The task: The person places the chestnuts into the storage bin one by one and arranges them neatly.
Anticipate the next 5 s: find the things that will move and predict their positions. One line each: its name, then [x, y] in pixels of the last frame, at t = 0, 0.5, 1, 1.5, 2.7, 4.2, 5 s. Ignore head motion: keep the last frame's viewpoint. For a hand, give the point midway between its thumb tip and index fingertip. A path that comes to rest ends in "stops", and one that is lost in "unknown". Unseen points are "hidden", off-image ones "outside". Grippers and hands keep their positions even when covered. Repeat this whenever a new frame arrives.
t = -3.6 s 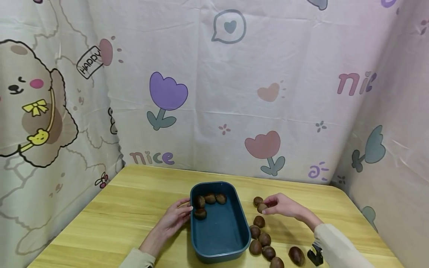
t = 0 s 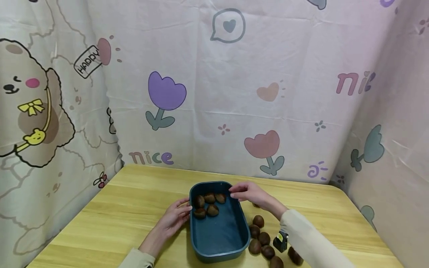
dark brown chestnut: [294, 256] [294, 256] [294, 256] [296, 254] [289, 236] [250, 203] [231, 198]
right hand: [227, 194] [251, 208] [279, 234] [291, 255] [286, 241] [246, 206] [227, 201]

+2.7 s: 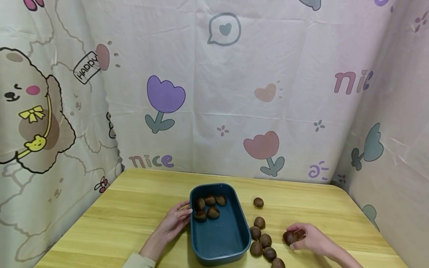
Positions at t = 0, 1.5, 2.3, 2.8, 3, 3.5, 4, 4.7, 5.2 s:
dark brown chestnut: [290, 237] [250, 205] [231, 200] [219, 205] [218, 205] [220, 208] [220, 209] stops
right hand: [287, 243] [247, 208] [226, 203] [214, 208] [213, 209] [215, 211] [214, 215] [229, 190] [252, 195]

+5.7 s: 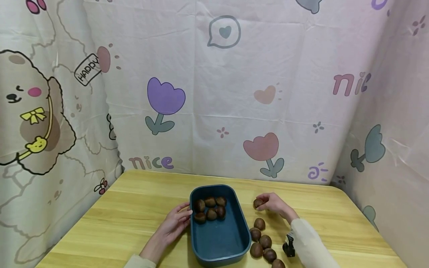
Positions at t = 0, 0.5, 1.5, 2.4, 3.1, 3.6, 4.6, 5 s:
brown chestnut: [258, 203] [257, 202] [243, 192] [216, 208] [201, 218] [199, 224] stops
right hand: [254, 206] [253, 206] [238, 196] [210, 212] [195, 223] [192, 226] [214, 203] [239, 207]

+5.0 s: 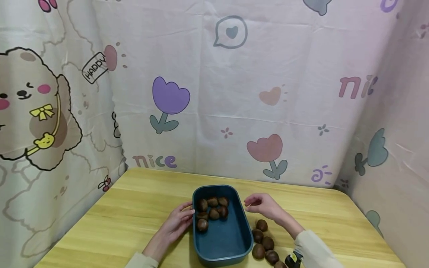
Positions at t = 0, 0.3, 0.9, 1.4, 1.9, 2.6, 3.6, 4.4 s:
brown chestnut: [261, 226] [261, 226] [261, 225] [261, 225] [259, 221] [256, 211] [239, 212] [217, 217]
right hand: [242, 208] [253, 214] [258, 227] [258, 229] [257, 225] [252, 213] [232, 217] [212, 220]

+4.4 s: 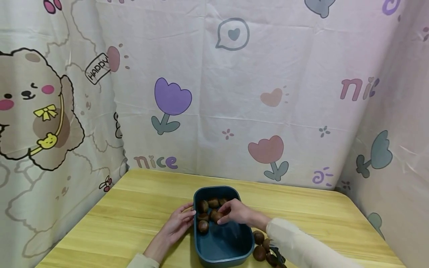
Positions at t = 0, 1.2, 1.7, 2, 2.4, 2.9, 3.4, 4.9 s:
brown chestnut: [219, 218] [215, 226] stops
brown chestnut: [258, 237] [258, 237] [258, 237] [258, 237] [258, 237] [259, 237] [259, 235] [232, 211]
right hand: [213, 221] [219, 201] [237, 211] [246, 219] [255, 234] [255, 240] [253, 239] [228, 214]

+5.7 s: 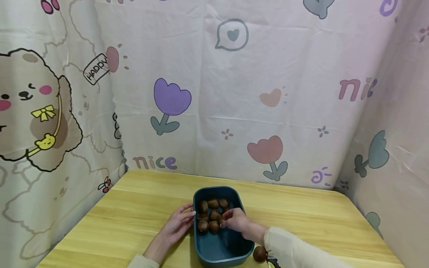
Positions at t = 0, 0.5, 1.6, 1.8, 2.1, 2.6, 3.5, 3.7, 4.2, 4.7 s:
brown chestnut: [269, 245] [269, 245] [269, 245] [269, 245] [269, 245] [269, 245] [268, 243] [267, 239] [261, 228] [250, 217]
right hand: [218, 224] [220, 224] [232, 212] [243, 216] [256, 229] [266, 245] [264, 247] [263, 244] [256, 232] [243, 220]

